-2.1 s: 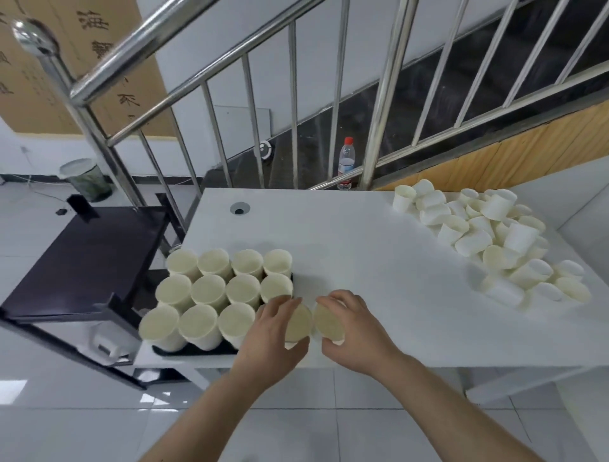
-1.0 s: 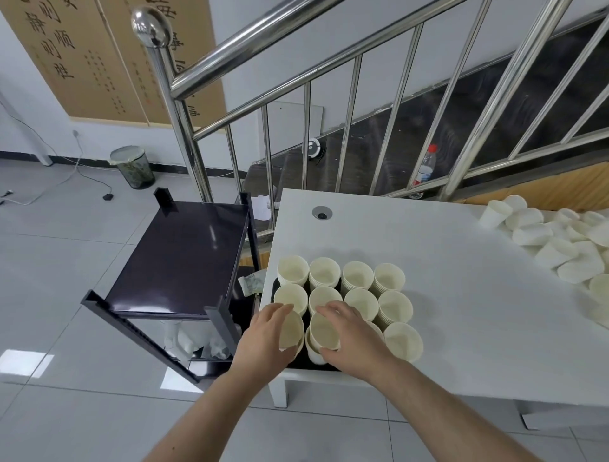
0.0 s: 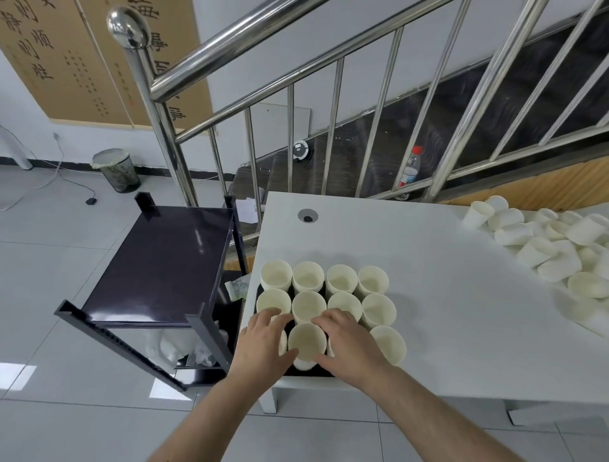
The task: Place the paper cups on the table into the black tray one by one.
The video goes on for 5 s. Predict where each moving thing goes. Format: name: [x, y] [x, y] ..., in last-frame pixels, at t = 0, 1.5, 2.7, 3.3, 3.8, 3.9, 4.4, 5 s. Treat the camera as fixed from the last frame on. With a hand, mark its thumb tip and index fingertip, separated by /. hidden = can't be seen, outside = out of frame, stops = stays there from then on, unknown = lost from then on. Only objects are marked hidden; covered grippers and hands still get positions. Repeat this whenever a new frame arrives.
white paper cup: [585, 312] [585, 312] [555, 290] [509, 270] [509, 269] [509, 269] [517, 270] [539, 311]
white paper cup: [537, 252] [537, 252] [537, 252] [537, 252] [534, 250] [532, 253] [542, 264] [565, 312]
left hand: [299, 345]/[292, 309] [587, 317]/[577, 292] [589, 289]/[557, 266] [528, 271]/[509, 245] [525, 269]/[508, 243] [525, 270]/[508, 243] [531, 273]/[516, 245] [551, 321]/[539, 284]
right hand: [316, 349]/[309, 315] outside/[606, 298] [571, 295]/[566, 260] [548, 258]/[549, 237] [535, 252]/[536, 235] [535, 255]/[534, 236] [548, 267]/[540, 242] [575, 322]/[557, 284]

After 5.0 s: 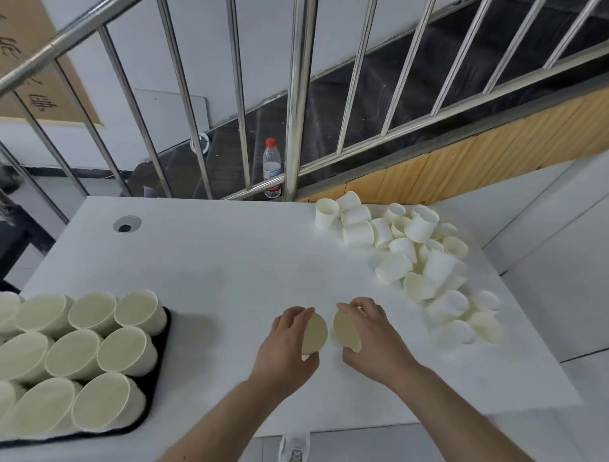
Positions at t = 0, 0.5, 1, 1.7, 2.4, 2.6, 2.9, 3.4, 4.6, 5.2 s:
white paper cup: [312, 333] [212, 410] [44, 376] [33, 347] [57, 354] [60, 354] [55, 357] [55, 357] hidden hidden
white paper cup: [346, 330] [265, 389] [131, 360] [99, 346] [108, 351] [110, 350] [106, 351] [106, 351] hidden hidden
left hand: [317, 346]/[313, 301] [226, 425]/[220, 363] [74, 388]/[67, 328] [56, 358]/[58, 308] [77, 363]/[82, 320] [79, 361]/[86, 322] [80, 360]/[82, 318] [163, 364]/[166, 322] [301, 258]/[300, 239] [295, 244]/[293, 226]
right hand: [346, 344]/[338, 299] [262, 410]/[254, 351] [126, 383]/[123, 325] [90, 360]/[97, 311] [98, 361]/[111, 319] [101, 360]/[114, 321] [94, 359]/[113, 321] [183, 364]/[194, 319] [329, 252]/[333, 236] [327, 224]/[327, 214]

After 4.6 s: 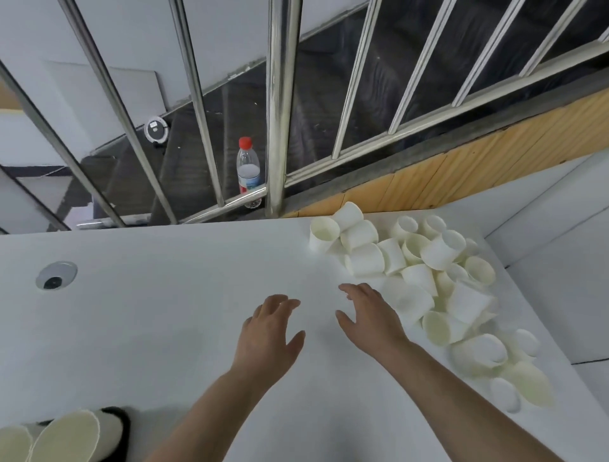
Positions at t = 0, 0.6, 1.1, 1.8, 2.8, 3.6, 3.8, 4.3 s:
white paper cup: [324, 234] [320, 232] [290, 293] [286, 313] [293, 311] [288, 319] [290, 321] [289, 331]
white paper cup: [364, 261] [364, 261] [364, 261] [365, 260] [334, 279] [331, 299] [333, 306] [348, 302]
left hand: [304, 326]/[299, 294] [292, 298]/[286, 270] [298, 309]/[280, 265] [292, 320]/[286, 279] [299, 319]/[294, 278] [294, 326]/[289, 284] [295, 330]/[291, 287] [294, 338]/[291, 296]
right hand: [337, 306]/[340, 279] [328, 255]/[325, 238] [316, 295]/[297, 283] [376, 257]/[381, 249] [342, 290]/[343, 290] [327, 310]/[320, 275] [332, 316]/[325, 280] [343, 313]/[344, 276]

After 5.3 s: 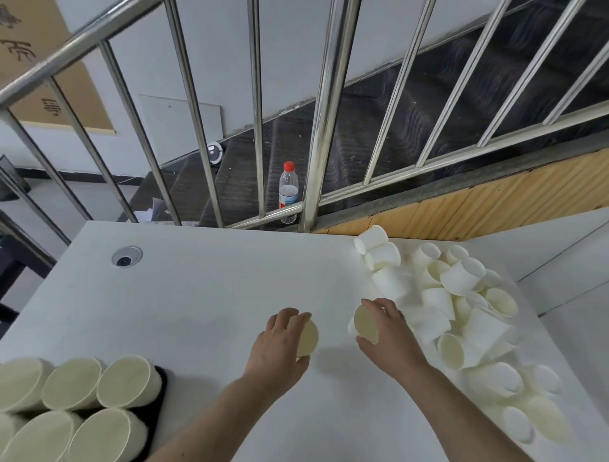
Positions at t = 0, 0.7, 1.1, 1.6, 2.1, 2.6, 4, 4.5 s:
white paper cup: [304, 338] outside outside outside outside outside outside hidden
white paper cup: [364, 324] [263, 424] [100, 412] outside [14, 378] [25, 381] stops
left hand: [308, 348]/[310, 306] outside/[181, 410] outside outside outside outside outside/[237, 420] [309, 370]/[315, 333]
right hand: [358, 333]/[364, 296] outside/[242, 394] [56, 457]/[61, 383] outside outside outside/[5, 350] outside/[283, 419] [351, 382]/[360, 339]

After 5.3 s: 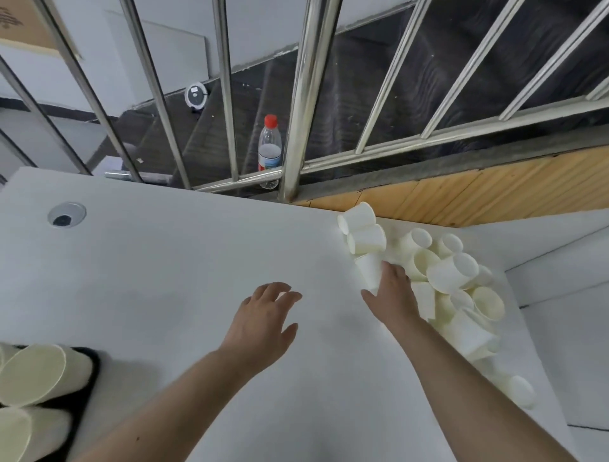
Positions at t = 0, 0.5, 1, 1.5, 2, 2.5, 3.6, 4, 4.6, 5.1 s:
white paper cup: [370, 271] [361, 270] [331, 294] [304, 290] [306, 288] [308, 290] [168, 369] outside outside outside
white paper cup: [366, 240] [366, 240] [366, 240] [366, 240] [357, 240] [344, 269] [251, 347] [123, 430] outside outside
left hand: [298, 318]/[303, 286] [322, 304]/[322, 276] [344, 302]/[332, 262] [312, 299]/[307, 259] [313, 295]/[309, 257] [314, 300]/[310, 260] [182, 381]/[183, 317] outside/[10, 392] outside outside
right hand: [363, 289]/[384, 265] [358, 283]/[371, 258] [323, 312]/[330, 279] [374, 247]/[386, 236] [366, 245]/[367, 255] [342, 282]/[352, 277] [241, 371]/[246, 311] outside/[121, 377] outside outside

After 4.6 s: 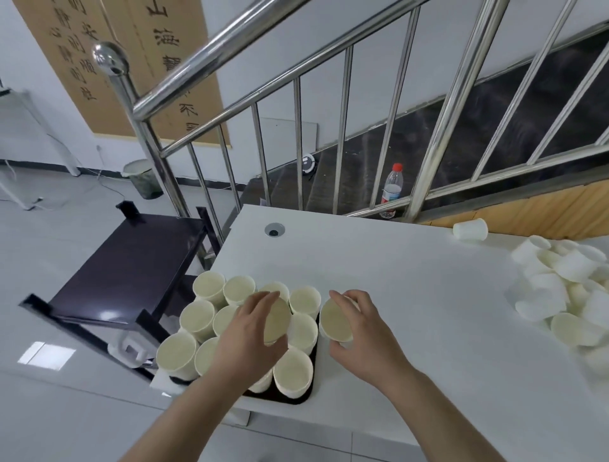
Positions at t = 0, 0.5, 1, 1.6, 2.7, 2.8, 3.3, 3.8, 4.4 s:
white paper cup: [275, 320] [180, 302] [178, 303] [183, 310] [198, 316] [198, 316] hidden hidden hidden
white paper cup: [336, 320] [234, 309] [214, 310] [217, 318] [230, 322] [230, 322] hidden hidden hidden
left hand: [285, 333]/[278, 289] [202, 314]/[198, 274] [199, 314]/[201, 278] [201, 321]/[203, 288] [344, 338]/[345, 307] [371, 341]/[372, 310] [456, 307]/[457, 284] [471, 276]/[470, 257] [486, 272]/[481, 255]
right hand: [333, 335]/[329, 287] [233, 326]/[239, 281] [213, 321]/[223, 283] [211, 326]/[224, 296] [363, 341]/[369, 308] [397, 347]/[402, 313] [490, 325]/[496, 299] [498, 283]/[503, 266] [491, 231]/[496, 233]

